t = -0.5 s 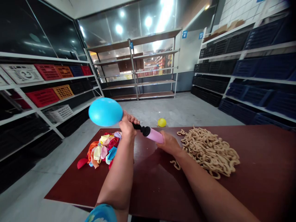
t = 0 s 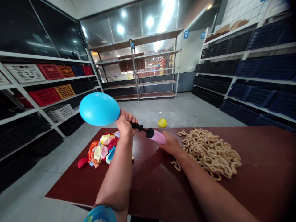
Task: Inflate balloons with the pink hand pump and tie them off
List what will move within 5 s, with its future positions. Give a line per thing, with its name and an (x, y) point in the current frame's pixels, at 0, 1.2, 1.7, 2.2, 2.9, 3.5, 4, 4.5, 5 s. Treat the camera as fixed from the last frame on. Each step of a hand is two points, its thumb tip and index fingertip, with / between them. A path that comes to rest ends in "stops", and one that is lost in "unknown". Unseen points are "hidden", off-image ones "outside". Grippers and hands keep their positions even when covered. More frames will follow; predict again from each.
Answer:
blue balloon: (99, 109) (119, 105) (91, 104) (117, 106) (103, 100) (87, 107) (117, 108) (86, 107) (117, 113)
left hand: (123, 107)/(127, 120) (137, 118)/(137, 119) (122, 114)/(119, 116) (138, 118)/(135, 120) (131, 114)/(129, 117) (123, 116)/(121, 117) (138, 120)/(136, 122) (123, 115)/(121, 118) (139, 120)/(137, 123)
right hand: (162, 142)/(162, 138) (160, 141)/(161, 136) (163, 141)/(164, 137) (160, 142)/(161, 137) (162, 142)/(162, 137) (165, 141)/(165, 136) (163, 139)/(164, 134) (168, 136)/(167, 132) (167, 136)/(166, 133)

